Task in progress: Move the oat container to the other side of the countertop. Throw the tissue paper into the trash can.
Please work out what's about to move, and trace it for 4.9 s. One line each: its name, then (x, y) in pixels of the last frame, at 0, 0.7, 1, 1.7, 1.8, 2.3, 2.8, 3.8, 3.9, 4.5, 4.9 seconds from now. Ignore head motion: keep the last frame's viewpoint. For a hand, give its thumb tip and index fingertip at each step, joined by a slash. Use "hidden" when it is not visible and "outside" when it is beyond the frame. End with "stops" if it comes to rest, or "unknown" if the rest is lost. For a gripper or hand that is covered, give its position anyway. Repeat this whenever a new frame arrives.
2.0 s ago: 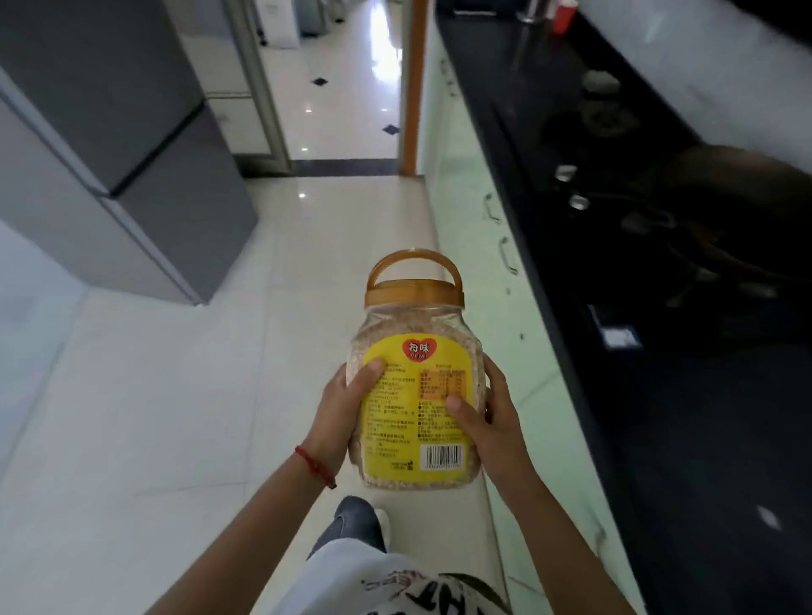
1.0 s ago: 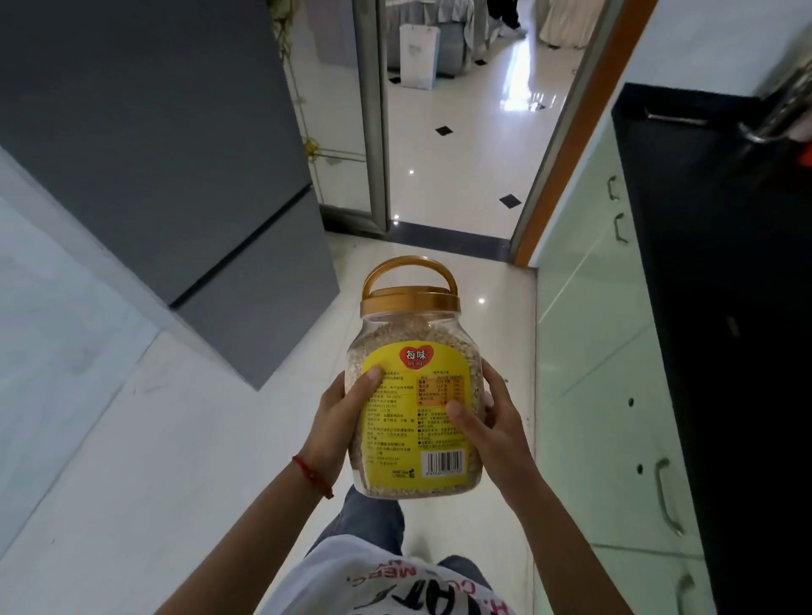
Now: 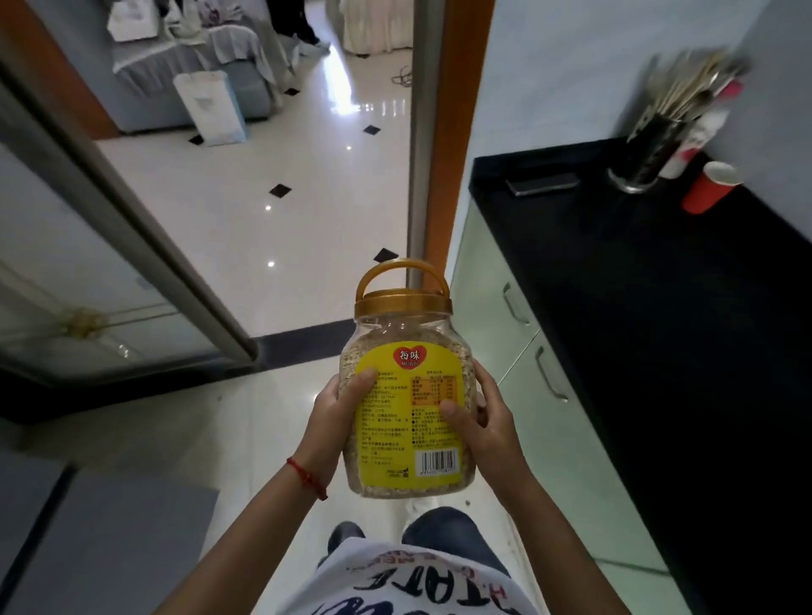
oat jar with yellow label and gold lid: (407, 393) (563, 130) (611, 127) (707, 151) (720, 152) (774, 161) (799, 163) (769, 172) (769, 172) hidden hidden
left hand: (387, 373)/(384, 368) (543, 168)/(534, 206) (590, 162)/(582, 199) (657, 195)/(679, 200) (659, 208)/(691, 195) (709, 214)/(715, 193) (741, 209)/(737, 193) (597, 276)/(602, 283) (582, 300)/(585, 305) (449, 510)/(442, 506) outside
right hand: (443, 408)/(453, 356) (564, 196)/(589, 208) (595, 209)/(638, 212) (662, 248)/(734, 238) (671, 239)/(743, 237) (734, 229)/(784, 222) (761, 227)/(797, 223) (563, 394)/(570, 397) (520, 427)/(526, 428) outside outside

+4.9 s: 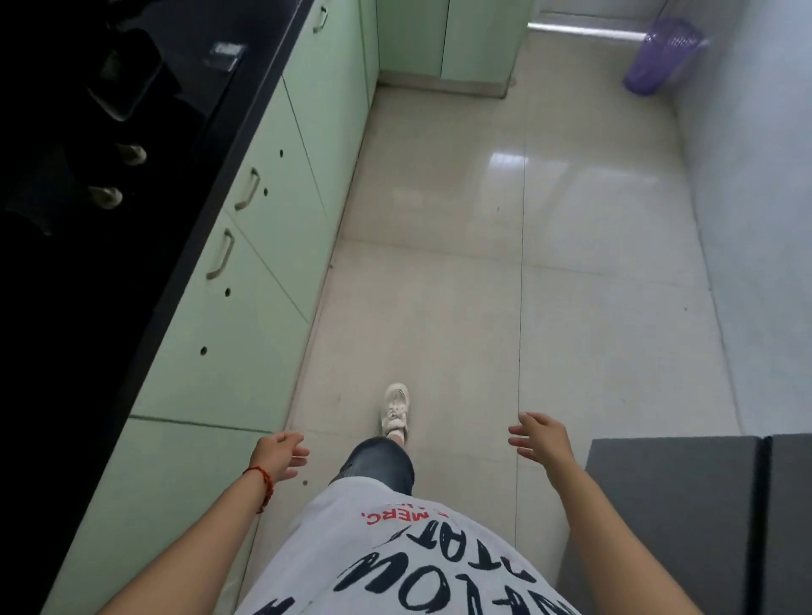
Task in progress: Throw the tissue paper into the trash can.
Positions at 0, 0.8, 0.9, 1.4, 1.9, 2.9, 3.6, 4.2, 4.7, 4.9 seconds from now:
crumpled white tissue: hidden outside outside outside outside outside outside (466, 5) (574, 59) (596, 69)
left hand: (302, 436)/(304, 440) (419, 138)/(422, 139) (420, 130)/(423, 130) (392, 99)/(398, 98) outside/(380, 2) outside/(290, 1) outside outside outside outside
right hand: (521, 415)/(516, 417) (567, 205)/(563, 214) (569, 175)/(563, 184) (519, 54)/(515, 61) (484, 6)/(482, 11) outside outside outside outside outside

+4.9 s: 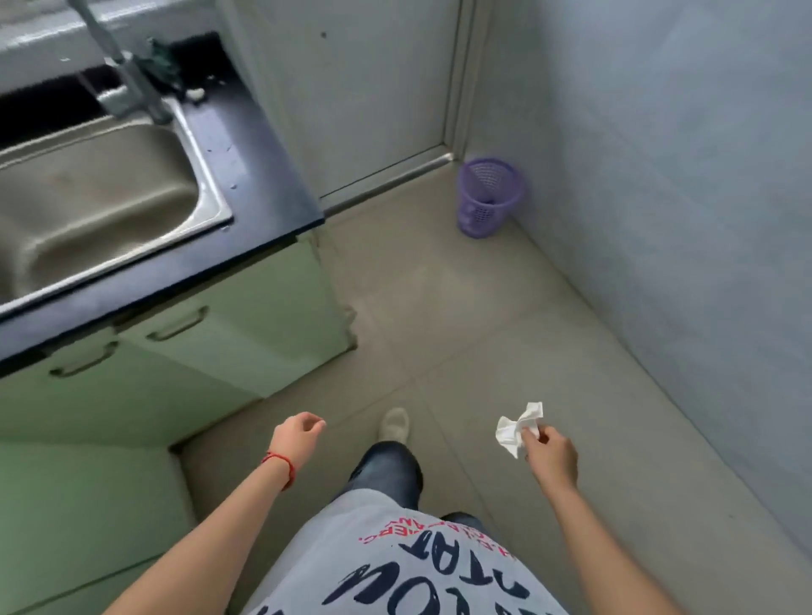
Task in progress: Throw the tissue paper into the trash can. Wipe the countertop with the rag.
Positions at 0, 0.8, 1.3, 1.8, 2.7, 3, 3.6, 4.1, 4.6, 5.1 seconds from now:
crumpled white tissue: (518, 429) (572, 295) (565, 224) (524, 175) (480, 188) (480, 188) hidden hidden hidden hidden
left hand: (320, 421)/(321, 423) (456, 175)/(460, 182) (458, 148)/(463, 152) (451, 125)/(456, 129) (478, 117)/(478, 118) (530, 120)/(527, 121) (679, 240)/(672, 238) (790, 376)/(787, 370) outside outside
right hand: (524, 433)/(525, 445) (590, 241)/(588, 250) (590, 152)/(588, 160) (548, 90)/(546, 99) (603, 157)/(598, 159) (620, 217)/(615, 219) (639, 377)/(635, 375) (692, 517)/(689, 512) outside outside

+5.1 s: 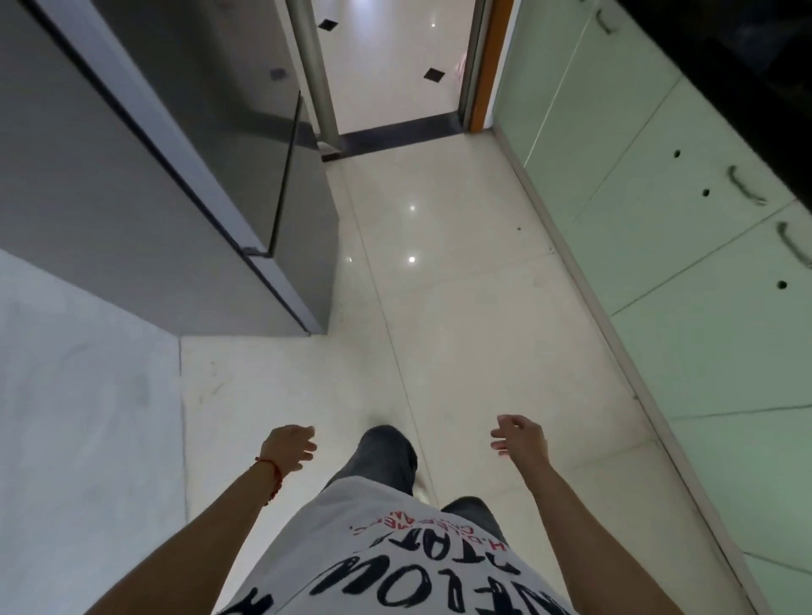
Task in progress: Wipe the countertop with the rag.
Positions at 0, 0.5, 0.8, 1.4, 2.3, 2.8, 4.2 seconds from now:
left hand: (314, 431)/(315, 440) (366, 234)/(368, 240) (429, 133)/(431, 139) (474, 70)/(472, 82) outside outside outside
right hand: (500, 420)/(493, 422) (524, 258)/(520, 264) (545, 212)/(540, 219) (595, 84)/(588, 89) outside outside (704, 1)/outside

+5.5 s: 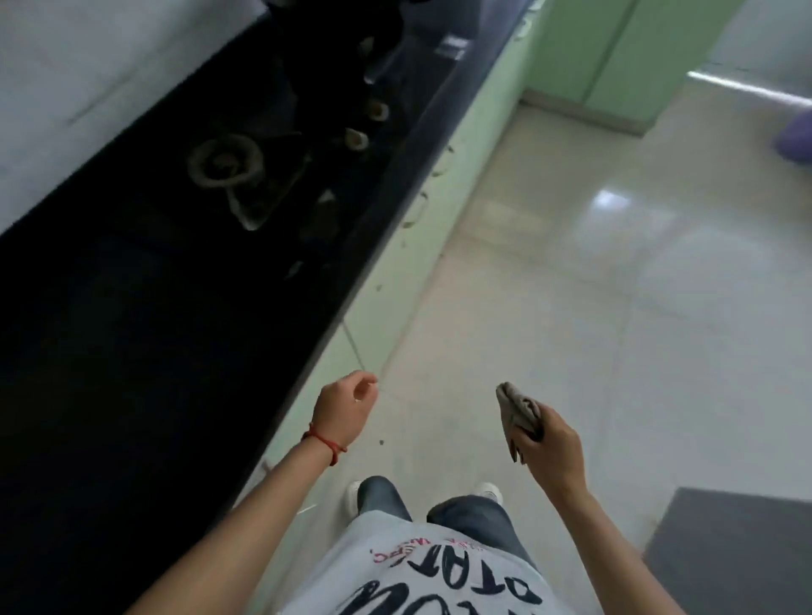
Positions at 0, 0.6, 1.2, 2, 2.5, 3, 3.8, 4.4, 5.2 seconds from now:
folded gray rag: (518, 415) (713, 479) (773, 312) (778, 133) (743, 66) (694, 13) outside outside outside
left hand: (376, 384)/(377, 387) (513, 380)/(520, 386) (595, 239)/(598, 244) (638, 141)/(648, 141) (622, 73)/(625, 78) (602, 27)/(610, 25) outside outside outside
right hand: (514, 425)/(519, 410) (712, 473)/(712, 474) (774, 310)/(773, 313) (777, 133)/(778, 136) (743, 64)/(741, 68) (693, 14)/(697, 13) outside outside outside

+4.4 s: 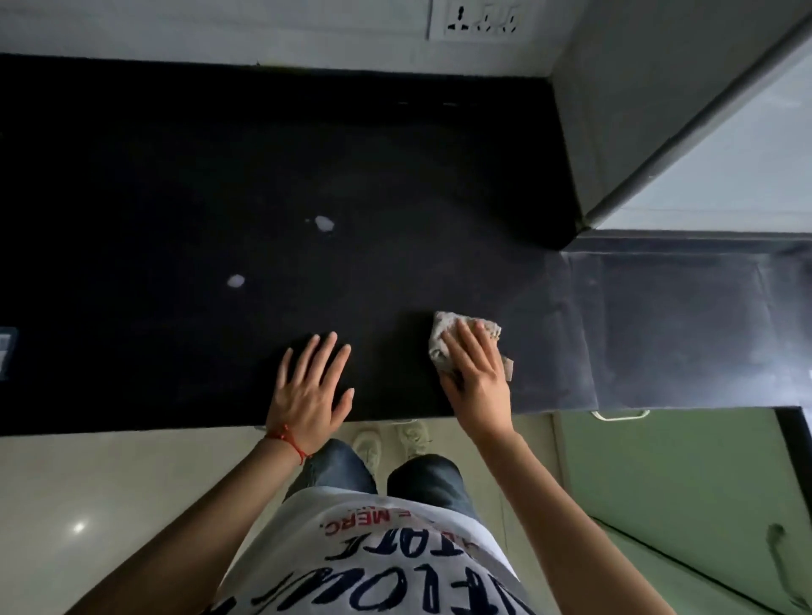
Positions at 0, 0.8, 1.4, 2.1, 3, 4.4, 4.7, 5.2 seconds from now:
folded gray rag: (466, 344) (438, 366) (420, 284) (322, 210) (291, 217) (237, 306) (226, 268) (256, 344)
left hand: (347, 392)/(340, 354) (346, 389)/(340, 347) (344, 381)/(332, 347) (283, 359)/(262, 332) (281, 359)/(261, 334) (203, 364)/(175, 347) (205, 365)/(179, 349) (195, 388)/(174, 359)
right hand: (444, 366)/(447, 331) (431, 396)/(419, 364) (411, 306)/(401, 274) (309, 229)/(300, 201) (297, 245)/(270, 215) (243, 337)/(218, 317) (230, 295)/(207, 271) (265, 365)/(246, 346)

